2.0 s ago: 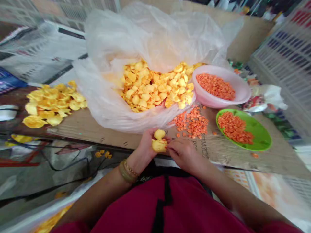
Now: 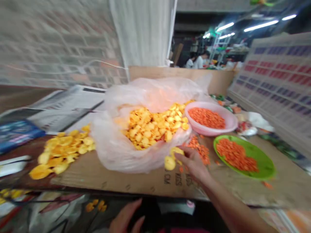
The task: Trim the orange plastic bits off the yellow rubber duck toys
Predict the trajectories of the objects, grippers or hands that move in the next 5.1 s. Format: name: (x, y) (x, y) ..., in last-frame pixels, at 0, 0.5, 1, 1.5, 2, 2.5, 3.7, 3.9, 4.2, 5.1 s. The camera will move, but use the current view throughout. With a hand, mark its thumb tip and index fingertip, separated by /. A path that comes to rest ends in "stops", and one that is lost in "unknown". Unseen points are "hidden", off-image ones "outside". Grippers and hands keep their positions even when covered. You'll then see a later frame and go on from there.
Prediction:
yellow duck toy shell: (172, 159) (174, 178) (170, 176) (167, 179) (169, 181) (169, 181) (162, 188) (164, 189) (167, 189) (166, 192)
small orange plastic bit: hidden hidden hidden (180, 178) (177, 176) (178, 179) (167, 194) (168, 191) (177, 186) (174, 194)
right hand: (177, 156)/(176, 152) (198, 156)/(196, 156) (191, 147)/(190, 147) (180, 179)/(177, 177) (176, 174)/(175, 170) (177, 180)/(174, 175) (170, 193)/(167, 200) (168, 194)/(169, 197) (176, 184)/(175, 189) (177, 197)/(171, 200)

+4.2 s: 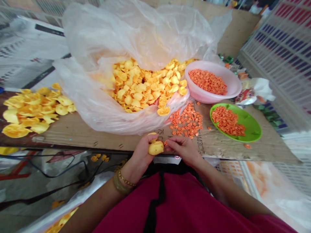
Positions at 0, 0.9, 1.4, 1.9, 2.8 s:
small orange plastic bit: (166, 144) (162, 150) (163, 153) hidden hidden
left hand: (157, 136)/(157, 137) (158, 135)/(157, 136) (155, 137)/(158, 139) (156, 137)/(161, 141) (161, 134)/(164, 139)
right hand: (165, 142)/(164, 146) (165, 152)/(159, 154) (165, 154)/(162, 160) (166, 156)/(163, 161) (184, 139)/(182, 143)

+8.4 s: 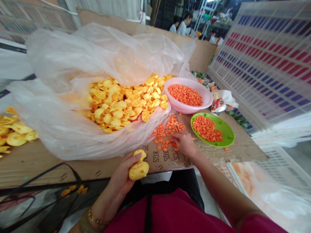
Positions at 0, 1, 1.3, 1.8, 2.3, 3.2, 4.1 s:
yellow duck toy shell: (139, 167) (139, 161) (140, 162) (138, 165) (139, 167) (141, 171) (145, 170)
small orange plastic bit: hidden (165, 141) (152, 162) (147, 167) (150, 167) (150, 166) hidden
left hand: (144, 156)/(142, 153) (142, 146)/(146, 144) (141, 147)/(146, 145) (139, 151)/(143, 151) (139, 153)/(143, 153) (143, 153)/(149, 151) (149, 156)/(152, 155)
right hand: (174, 138)/(172, 138) (165, 142)/(164, 143) (153, 160)/(150, 163) (150, 166)/(147, 170) (152, 167)/(148, 174) (151, 167)/(150, 170) (152, 185)/(149, 179)

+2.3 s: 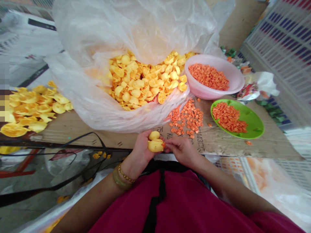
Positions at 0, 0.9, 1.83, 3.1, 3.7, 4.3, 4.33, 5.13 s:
yellow duck toy shell: (155, 143) (159, 146) (161, 146) hidden (154, 140) (155, 142) (155, 141) (151, 147)
left hand: (154, 131)/(158, 132) (159, 132)/(165, 131) (164, 135)/(167, 135) unknown
right hand: (166, 145)/(162, 151) (167, 144)/(166, 147) (165, 161)/(162, 156) (172, 136)/(169, 139) (169, 139)/(162, 141) (166, 148)/(161, 149) (166, 147)/(161, 148) (162, 159)/(160, 160)

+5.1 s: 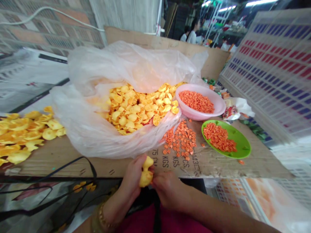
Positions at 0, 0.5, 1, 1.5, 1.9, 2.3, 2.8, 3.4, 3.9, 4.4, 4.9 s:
yellow duck toy shell: (156, 120) (156, 120) (155, 117) (168, 114) (167, 131) (154, 162) (151, 176) (145, 167) (145, 170) stops
right hand: (158, 185)/(156, 187) (169, 147)/(169, 148) (156, 118)/(155, 117) (170, 113)/(167, 111) (171, 127)/(164, 127) (170, 152)/(162, 146) (166, 167)/(162, 168) (165, 150)/(162, 151) (157, 169)/(150, 173) (155, 172)/(151, 177) (157, 174)/(152, 179)

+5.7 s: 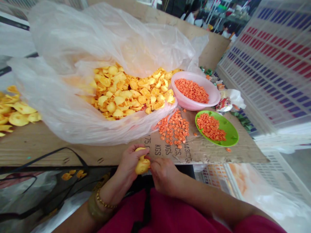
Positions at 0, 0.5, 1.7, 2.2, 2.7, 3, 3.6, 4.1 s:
yellow duck toy shell: (142, 163) (141, 159) (142, 165) (126, 172) hidden hidden hidden hidden
clear plastic bag of duck shells: (114, 78) (114, 78) (114, 78) (114, 78) (114, 78) (108, 80) (118, 84) (114, 83)
left hand: (152, 149)/(144, 146) (144, 143)/(144, 142) (149, 150)/(150, 146) (130, 156)/(132, 153) (122, 177)/(122, 175) (142, 121)/(144, 117) (143, 130)/(148, 127) (143, 118)/(151, 118)
right hand: (152, 175)/(150, 173) (169, 140)/(169, 144) (156, 169)/(147, 169) (144, 159)/(141, 162) (143, 108)/(142, 108) (164, 112)/(161, 113) (152, 100)/(153, 97) (167, 121)/(163, 120)

